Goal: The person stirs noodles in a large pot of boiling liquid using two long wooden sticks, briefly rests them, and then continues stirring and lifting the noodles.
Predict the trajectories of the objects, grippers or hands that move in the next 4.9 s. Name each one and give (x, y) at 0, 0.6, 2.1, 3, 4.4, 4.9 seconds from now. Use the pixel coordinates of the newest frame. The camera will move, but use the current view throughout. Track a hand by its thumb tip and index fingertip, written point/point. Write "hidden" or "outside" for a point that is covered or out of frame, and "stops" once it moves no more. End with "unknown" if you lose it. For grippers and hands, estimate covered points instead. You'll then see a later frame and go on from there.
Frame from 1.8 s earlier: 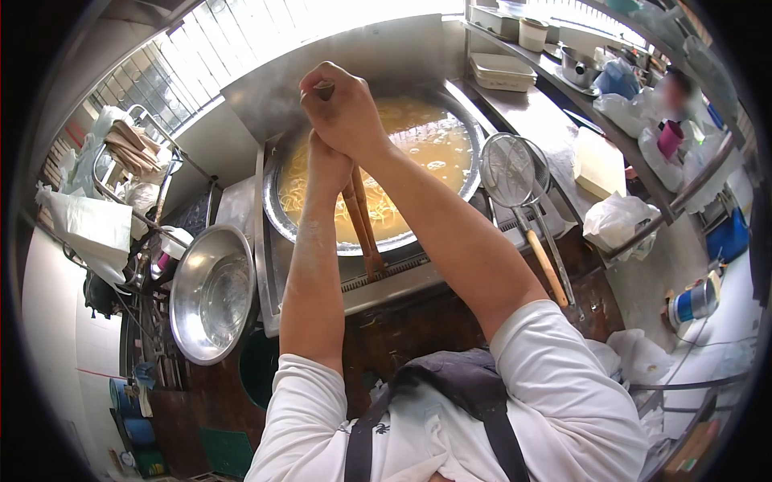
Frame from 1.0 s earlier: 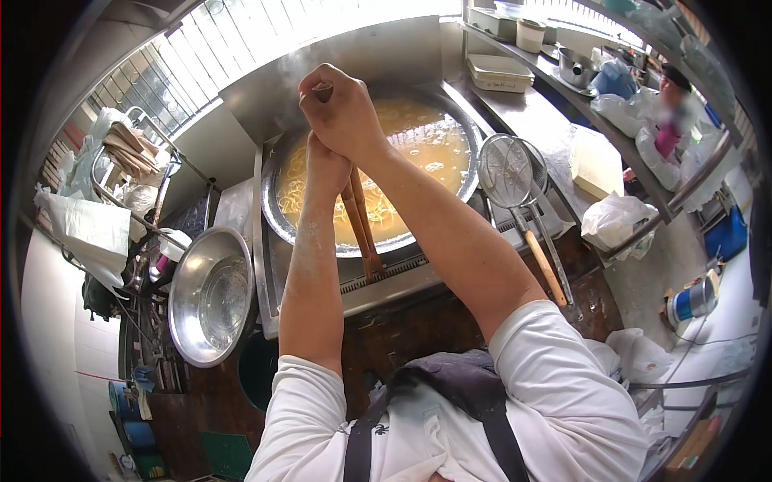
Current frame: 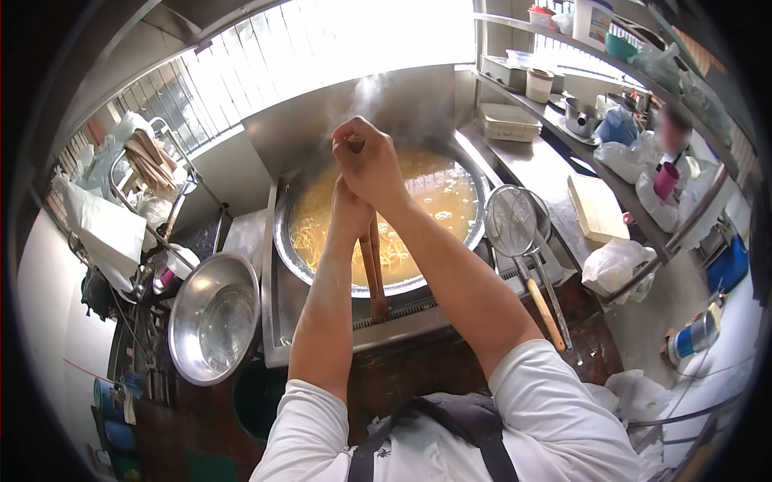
long wooden stick: (367, 255) (361, 259) (361, 262) (263, 309) (259, 333) (238, 295)
long wooden stick: (376, 253) (369, 258) (369, 261) (262, 303) (291, 302) (292, 264)
left hand: (377, 178)/(370, 161) (376, 180)/(373, 165) (375, 179)/(373, 163) (328, 294)/(318, 267) (277, 387)/(274, 393) (252, 385)/(254, 382)
right hand: (340, 142)/(339, 139) (338, 141)/(337, 136) (338, 143)/(337, 137) (274, 298)/(267, 280) (317, 344)/(332, 342) (310, 334)/(316, 330)

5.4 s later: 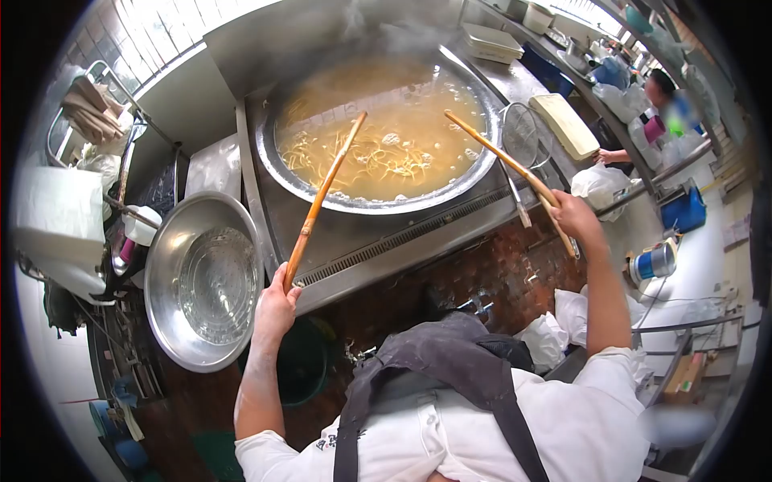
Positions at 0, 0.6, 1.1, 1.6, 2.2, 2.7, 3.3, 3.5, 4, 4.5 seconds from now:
long wooden stick: (318, 199) (394, 150) (401, 115) (424, 153) (350, 196) (384, 193) (370, 197) (349, 200) (404, 194) (391, 190)
long wooden stick: (513, 165) (490, 126) (453, 98) (503, 118) (512, 159) (466, 142) (494, 182) (456, 165) (515, 151) (534, 171)
left hand: (298, 289)/(283, 263) (384, 175)/(378, 167) (399, 142)/(389, 129) (415, 190)/(405, 171) (309, 312)/(297, 277) (373, 258)/(363, 232) (345, 285)/(338, 256) (319, 305)/(308, 271) (388, 263)/(382, 241) (339, 298)/(336, 267)
right hand: (552, 209)/(553, 200) (510, 135)/(508, 141) (469, 104)/(466, 107) (528, 132)/(528, 134) (554, 197)/(553, 187) (520, 185)/(514, 173) (525, 219)/(522, 206) (476, 203)/(474, 196) (573, 202)/(571, 189) (580, 219)/(579, 211)

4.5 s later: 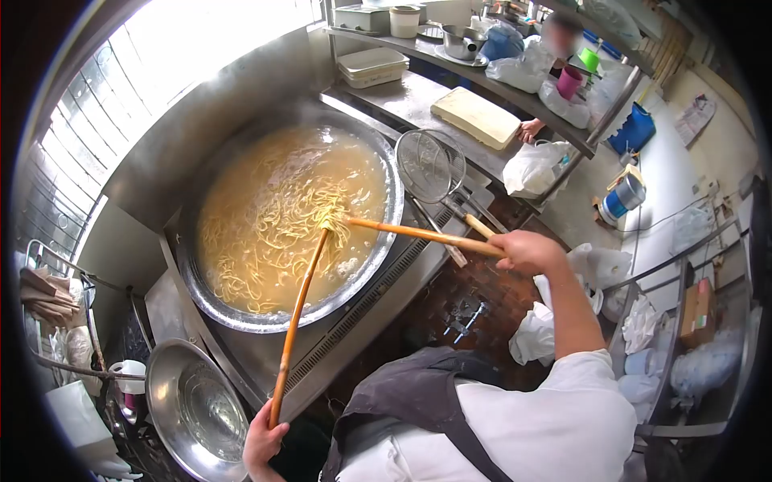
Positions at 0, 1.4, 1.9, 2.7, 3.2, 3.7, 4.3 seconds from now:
long wooden stick: (296, 316) (287, 233) (290, 280) (240, 397) (249, 349) (246, 374) (240, 332)
long wooden stick: (428, 235) (337, 184) (379, 171) (334, 270) (354, 269) (358, 263) (333, 251)
left hand: (289, 432)/(278, 404) (283, 259)/(281, 253) (283, 330)/(279, 308) outside/(228, 461) (264, 406)/(249, 383) (257, 464)/(247, 439) (256, 379)/(241, 357)
right hand: (501, 266)/(498, 254) (352, 190)/(354, 183) (448, 184)/(444, 172) (382, 295)/(381, 282) (457, 298)/(452, 281) (433, 291)/(429, 278) (439, 271)/(432, 255)

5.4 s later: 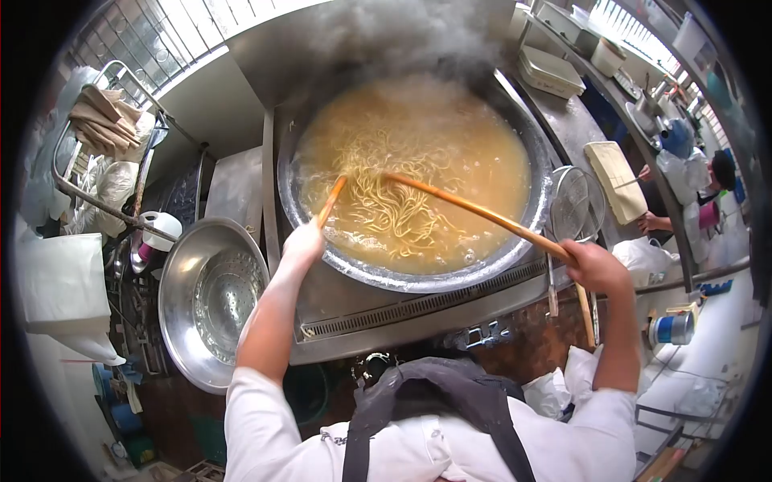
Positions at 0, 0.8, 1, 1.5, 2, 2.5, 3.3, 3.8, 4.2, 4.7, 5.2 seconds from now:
long wooden stick: (329, 204) (306, 264) (335, 263) (282, 270) (367, 169) (314, 218) (402, 193) (399, 193) (359, 236) (432, 204) (418, 253)
long wooden stick: (485, 212) (447, 203) (484, 186) (435, 195) (513, 165) (464, 173) (527, 170) (492, 136) (594, 219) (480, 181) (545, 216)
left hand: (315, 234)/(316, 226) (292, 345)/(282, 310) (317, 332)/(311, 298) (265, 369)/(252, 333) (355, 204)/(357, 192) (288, 326)/(279, 288) (376, 224)/(383, 205) (370, 235)/(376, 211) (284, 312)/(299, 270) (408, 236)/(411, 222) (388, 302)/(392, 271)
right hand: (571, 268)/(565, 253) (520, 244)/(516, 237) (568, 244)/(561, 230) (493, 213)/(484, 209) (574, 225)/(573, 212) (514, 205)/(508, 197) (553, 186)/(553, 191) (530, 154)/(529, 156) (653, 267)/(650, 263) (486, 191)/(486, 193) (587, 269)/(588, 257)

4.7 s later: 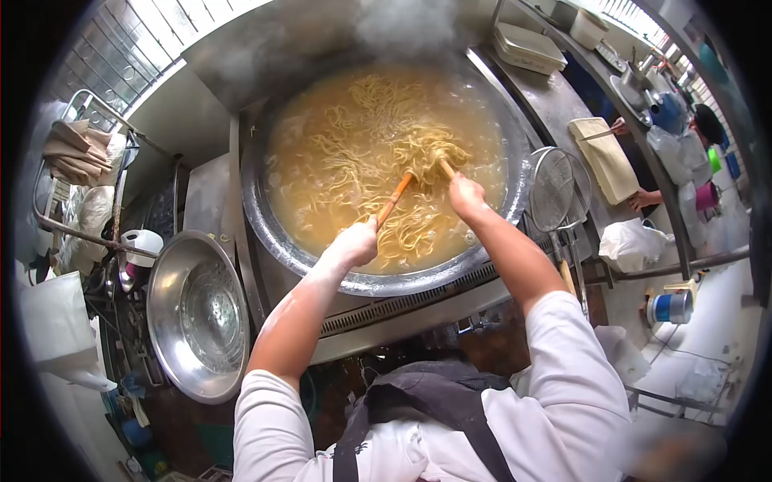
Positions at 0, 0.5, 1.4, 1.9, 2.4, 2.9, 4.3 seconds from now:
long wooden stick: (391, 202) (380, 249) (308, 359) (364, 275) (356, 332) (374, 301) (320, 329)
long wooden stick: (449, 171) (520, 224) (417, 388) (558, 351) (508, 280) (565, 341) (472, 327)
left hand: (367, 240)/(371, 224) (350, 312)/(353, 278) (300, 466)/(289, 441) (358, 361)/(354, 331) (363, 457)/(347, 428) (365, 396)/(357, 363) (322, 420)/(309, 391)
right hand: (455, 182)/(457, 183) (569, 265)/(570, 252) (500, 377)/(501, 364) (585, 361)/(591, 345) (525, 296)/(525, 287) (588, 357)/(590, 337) (525, 334)/(522, 320)

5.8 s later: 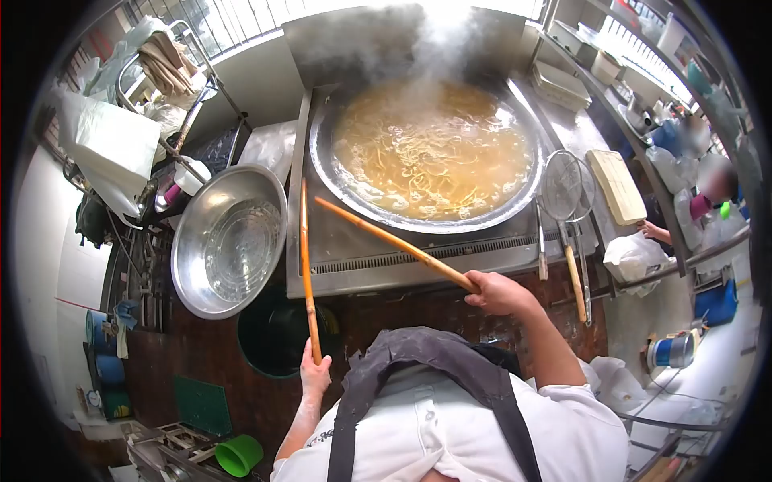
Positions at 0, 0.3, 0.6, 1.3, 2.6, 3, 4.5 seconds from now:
long wooden stick: (306, 275) (327, 261) (342, 255) (343, 262) stops
long wooden stick: (399, 243) (406, 257) (354, 261) stops
left hand: (327, 357)/(311, 337) (350, 323)/(336, 314) (362, 302)/(331, 289) (182, 249)/(179, 217) (277, 257)/(280, 233) (278, 260)/(279, 236) (339, 291)/(341, 270)
right hand: (467, 299)/(468, 284) (414, 290)/(425, 286) (374, 301)/(365, 287) (479, 299)/(469, 273) (477, 305)/(467, 279) (477, 307)/(467, 281) (478, 314)/(468, 287)

